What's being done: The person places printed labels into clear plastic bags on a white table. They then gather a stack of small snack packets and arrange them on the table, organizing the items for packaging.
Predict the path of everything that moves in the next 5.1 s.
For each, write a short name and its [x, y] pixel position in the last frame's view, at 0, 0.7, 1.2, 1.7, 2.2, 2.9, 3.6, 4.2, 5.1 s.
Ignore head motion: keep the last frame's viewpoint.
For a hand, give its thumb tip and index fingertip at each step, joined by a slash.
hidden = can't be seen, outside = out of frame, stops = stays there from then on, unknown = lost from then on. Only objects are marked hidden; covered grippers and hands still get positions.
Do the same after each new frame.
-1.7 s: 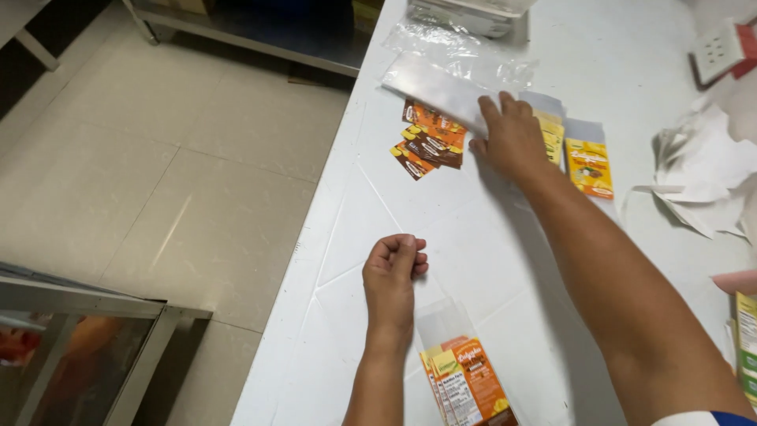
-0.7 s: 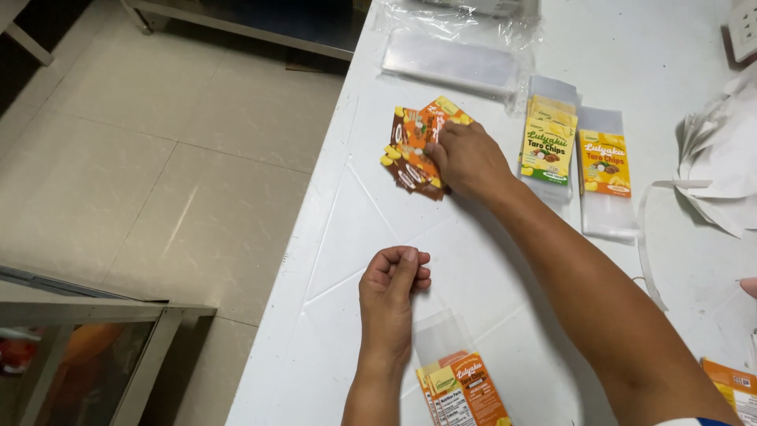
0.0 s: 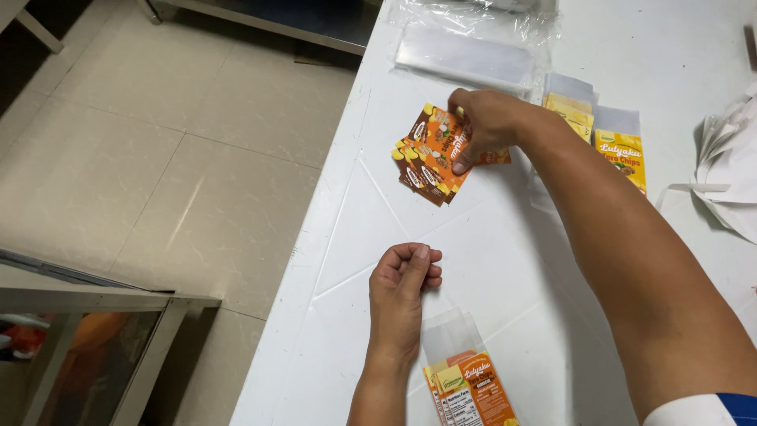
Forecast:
clear bags with orange labels: [468, 385] [468, 385] [468, 385] [468, 385] [468, 385] [439, 352] [404, 389] [397, 410] [397, 410]
orange Taro Chips front labels: [440, 151] [438, 159] [437, 159] [451, 174] [480, 280] [631, 358] [699, 382] outside [599, 425]
left hand: [424, 250]/[430, 256] [427, 251]/[430, 254] [428, 250]/[431, 253] [428, 253]/[418, 246] [449, 289]/[427, 227] [546, 425]/[554, 389] outside outside/[591, 420] outside/[555, 399]
right hand: [458, 175]/[453, 116] [458, 192]/[438, 120] [458, 190]/[445, 126] [472, 186]/[462, 156] [521, 282]/[519, 234] [636, 369]/[646, 347] [675, 384]/[693, 359] [601, 419]/[606, 386] [612, 399]/[607, 383]

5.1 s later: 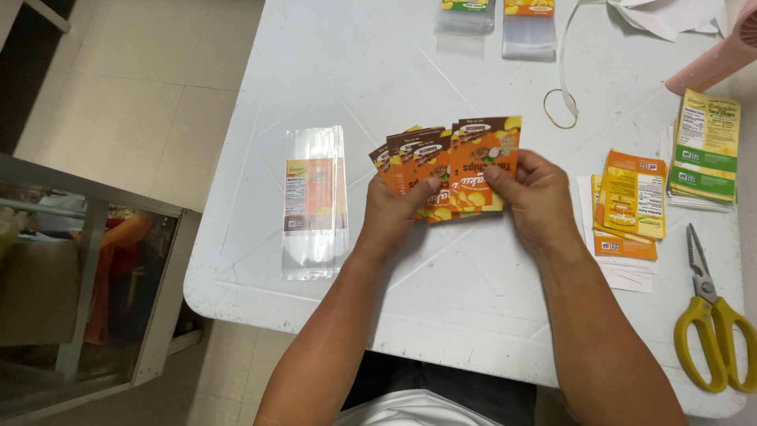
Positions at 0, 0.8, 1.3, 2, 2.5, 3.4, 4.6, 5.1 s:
orange Taro Chips front labels: [452, 168] [440, 176] [436, 175] [511, 172] [504, 152] stops
orange nutrition back labels: hidden hidden hidden [438, 177] [447, 175] [407, 172] [420, 216] [443, 195]
left hand: [448, 178]/[431, 168] [449, 181]/[430, 169] [449, 184]/[431, 173] [437, 171]/[425, 172] [438, 171]/[425, 171] [423, 172]/[399, 154] [376, 153]/[359, 154] [394, 159]/[380, 158]
right hand: [483, 166]/[487, 161] [482, 173]/[507, 154] [506, 177]/[528, 152] [522, 171]/[534, 153] [457, 179]/[474, 169] [441, 187]/[458, 177] [446, 206]/[470, 185] [453, 193]/[465, 175]

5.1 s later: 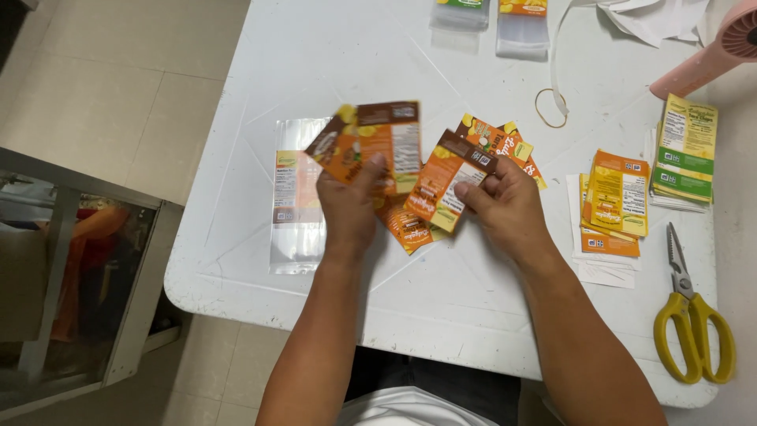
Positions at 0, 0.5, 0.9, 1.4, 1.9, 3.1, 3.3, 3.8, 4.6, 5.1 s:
orange Taro Chips front labels: [502, 147] [502, 147] [502, 147] [423, 158] [441, 167] [356, 152] [362, 154] [478, 238] [490, 289] [448, 206]
orange nutrition back labels: [447, 183] [442, 184] [442, 177] [385, 200] stops
left hand: [389, 151]/[375, 150] [428, 172]/[411, 167] [405, 162]/[389, 157] [403, 158]/[385, 157] [422, 172]/[411, 164] [350, 158]/[348, 156] [359, 159]/[354, 146] [475, 252]/[487, 234] [484, 297]/[502, 287] [438, 202]/[440, 187]
right hand: [447, 187]/[459, 170] [444, 182]/[461, 178] [453, 177]/[463, 167] [431, 196]/[456, 176] [461, 169]/[473, 169] [479, 190]/[524, 141] [483, 196]/[523, 158] [493, 173]/[520, 138] [505, 211]/[492, 158] [573, 191]/[573, 170]

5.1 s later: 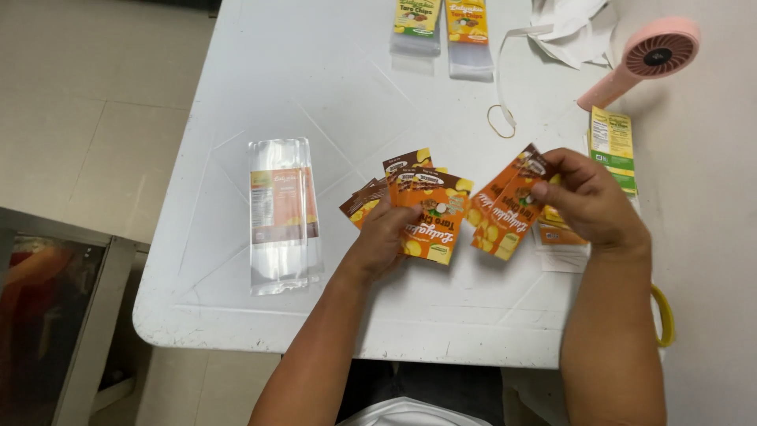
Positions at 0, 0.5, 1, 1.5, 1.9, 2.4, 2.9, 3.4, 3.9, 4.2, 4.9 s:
orange Taro Chips front labels: [428, 211] [447, 220] [461, 174] [423, 185] [433, 181] [431, 183] [442, 185] stops
left hand: [419, 207]/[419, 194] [424, 213]/[428, 198] [410, 197]/[411, 190] [414, 183]/[413, 178] [431, 194]/[417, 189] [433, 195]/[415, 189] [439, 199]/[417, 189] [443, 198]/[420, 188] [435, 192]/[416, 186] [444, 195]/[424, 187] [429, 191]/[411, 185]
right hand: [535, 189]/[533, 172] [479, 203]/[477, 177] [510, 166]/[520, 163] [456, 199]/[474, 176] [477, 185]/[479, 176] [463, 191]/[471, 188] [462, 190]/[466, 197] [461, 195]/[465, 181] [506, 168]/[522, 145] [460, 193]/[464, 182] [492, 177]/[502, 157]

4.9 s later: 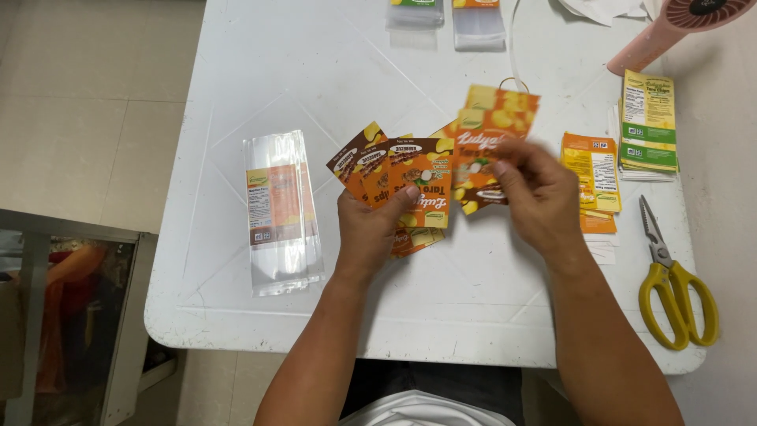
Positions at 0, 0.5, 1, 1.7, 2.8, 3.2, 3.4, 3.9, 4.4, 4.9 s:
orange Taro Chips front labels: [432, 175] [440, 191] [447, 218] [453, 187] [494, 165] [474, 171] [437, 193] [477, 149] [484, 141] [484, 141]
orange nutrition back labels: [363, 197] [363, 197] [363, 197] [363, 197] [363, 197] [363, 197] [377, 203] [405, 216] [422, 219] [438, 218]
left hand: [420, 187]/[403, 181] [425, 218]/[423, 185] [438, 237]/[439, 198] [439, 207]/[422, 185] [426, 195]/[398, 187] [410, 178]/[408, 180] [400, 173]/[405, 191] [403, 196]/[359, 160] [414, 240]/[371, 171] [420, 236]/[374, 171]
right hand: [495, 166]/[505, 143] [490, 171]/[488, 161] [465, 226]/[464, 211] [456, 201]/[472, 197] [518, 165]/[524, 147] [492, 171]/[487, 157] [459, 191]/[461, 170] [503, 160]/[505, 150] [437, 188]/[444, 162] [409, 215]/[408, 184]

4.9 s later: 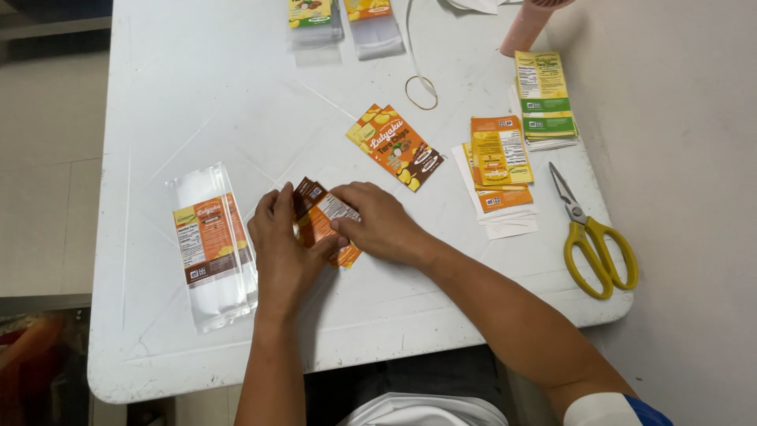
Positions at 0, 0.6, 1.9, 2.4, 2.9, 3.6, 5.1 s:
orange nutrition back labels: [328, 221] [317, 212] [321, 186] [322, 185] [315, 186] [311, 181] [299, 200]
left hand: [347, 240]/[291, 188] [316, 220]/[294, 195] [323, 212]/[307, 203] [299, 197]/[310, 203] [290, 199]/[289, 196] [298, 206]/[287, 198] [294, 211]/[286, 194]
right hand: [335, 223]/[331, 192] [342, 208]/[323, 194] [347, 187]/[350, 179] [357, 180]/[359, 174] [358, 179]/[360, 173] [363, 170]/[367, 164] [335, 210]/[338, 193]

